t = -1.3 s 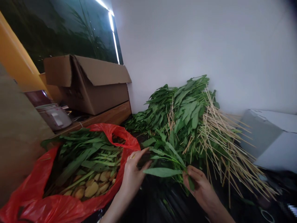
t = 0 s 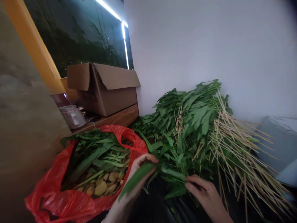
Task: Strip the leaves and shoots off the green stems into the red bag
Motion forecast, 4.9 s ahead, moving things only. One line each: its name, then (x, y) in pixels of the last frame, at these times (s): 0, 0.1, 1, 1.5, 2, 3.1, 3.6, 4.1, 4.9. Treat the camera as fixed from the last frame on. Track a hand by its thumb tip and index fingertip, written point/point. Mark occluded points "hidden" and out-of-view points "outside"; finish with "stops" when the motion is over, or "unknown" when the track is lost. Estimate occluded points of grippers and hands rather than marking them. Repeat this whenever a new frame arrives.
leafy green stem: (174, 176) (174, 173) (179, 177) (177, 178) (179, 176) (179, 173) (182, 170) (182, 175) (179, 174)
left hand: (158, 167)/(155, 162) (155, 160)/(152, 155) (175, 174)/(176, 173) (165, 166)/(167, 170) (179, 176)/(180, 173) (165, 164)/(165, 169) (168, 159)/(167, 161) (172, 177)/(177, 174) (166, 165)/(167, 168)
right hand: (185, 184)/(183, 182) (186, 182)/(183, 181) (188, 179)/(185, 180) (185, 180)/(183, 180) (187, 181)/(184, 180) (190, 176)/(187, 178) (191, 173)/(190, 176) (188, 175)/(187, 181) (188, 179)/(189, 189)

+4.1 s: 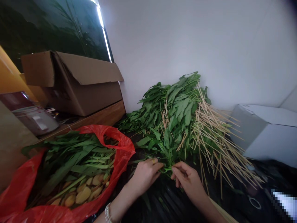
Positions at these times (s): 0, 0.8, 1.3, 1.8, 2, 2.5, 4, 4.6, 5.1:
leafy green stem: (168, 167) (164, 167) (164, 170) (167, 173) (166, 174) (166, 171) hidden hidden hidden
handful of green leaves: hidden hidden hidden hidden hidden hidden (145, 182) (130, 130) hidden
left hand: (159, 170)/(163, 167) (151, 160)/(152, 164) (151, 148)/(151, 155) (165, 175)/(167, 172) (163, 179)/(164, 175) (160, 171)/(161, 174) (149, 149)/(149, 155) (138, 126)/(138, 126) (143, 135)/(140, 128)
right hand: (172, 167)/(172, 172) (172, 170)/(174, 179) (172, 172)/(174, 183) (171, 173)/(176, 185) (170, 174)/(176, 185) (170, 174)/(174, 185) (167, 184)/(163, 180) (162, 190)/(158, 185) (175, 166)/(177, 169)

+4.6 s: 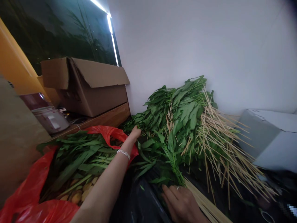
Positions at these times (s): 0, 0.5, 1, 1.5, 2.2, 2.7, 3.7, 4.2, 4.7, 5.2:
leafy green stem: hidden hidden (171, 156) (173, 160) (173, 161) (173, 162) (173, 161) (169, 165) (159, 176) (168, 174)
left hand: (143, 128)/(143, 128) (148, 137)/(145, 130) (161, 151)/(164, 152) (174, 163)/(172, 161) (167, 158)/(171, 155) (169, 161)/(172, 158) (151, 144)/(152, 143) outside outside (163, 175)/(163, 173)
right hand: (166, 194)/(162, 188) (180, 171)/(182, 173) (179, 177)/(179, 179) (181, 172)/(179, 171) (181, 171)/(178, 170) (182, 172)/(178, 171) (185, 171)/(181, 168) (182, 173)/(178, 170) (179, 175)/(175, 173) (178, 176)/(174, 174)

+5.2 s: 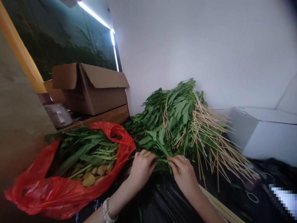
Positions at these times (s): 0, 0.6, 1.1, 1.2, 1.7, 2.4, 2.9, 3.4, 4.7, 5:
leafy green stem: (161, 160) (169, 159) (164, 158) (164, 157) (164, 156) (167, 158) (164, 157) (167, 156) (166, 161) (165, 160)
left hand: (157, 162)/(157, 161) (164, 160)/(164, 160) (158, 156)/(161, 158) (155, 151)/(157, 154) (158, 150)/(156, 151) (163, 160)/(165, 158) (153, 151)/(156, 153) (147, 144)/(151, 147) (161, 163)/(164, 160) (159, 160)/(161, 162)
right hand: (170, 161)/(167, 161) (177, 157)/(175, 156) (172, 160)/(169, 163) (172, 159)/(170, 162) (174, 159)/(170, 159) (174, 160)/(170, 157) (173, 160)/(170, 162) (174, 159)/(173, 160) (171, 162)/(169, 161) (170, 162)/(169, 165)

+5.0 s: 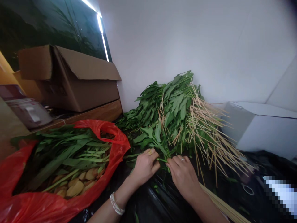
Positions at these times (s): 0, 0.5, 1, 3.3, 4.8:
broad-leaved green shoot: hidden hidden hidden (167, 131) (165, 151)
left hand: (156, 160)/(159, 162) (143, 142)/(145, 147) (162, 163)/(166, 163) (130, 124)/(129, 123) (148, 146)/(151, 143)
right hand: (169, 162)/(167, 165) (171, 161)/(170, 166) (170, 163)/(169, 168) (185, 152)/(183, 146) unknown

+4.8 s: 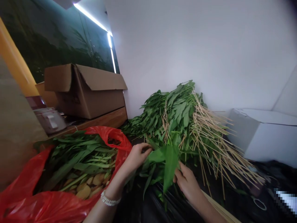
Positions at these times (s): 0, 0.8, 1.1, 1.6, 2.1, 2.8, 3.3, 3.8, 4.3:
broad-leaved green shoot: (169, 158) (160, 157) (162, 156) (163, 158) (164, 161) (172, 151) (180, 145) (178, 146) (170, 150)
left hand: (152, 152)/(155, 150) (162, 157)/(163, 158) (139, 143)/(138, 140) (155, 157)/(159, 153) (158, 157)/(160, 155) (136, 140)/(136, 142) (137, 143)/(135, 144) outside unknown

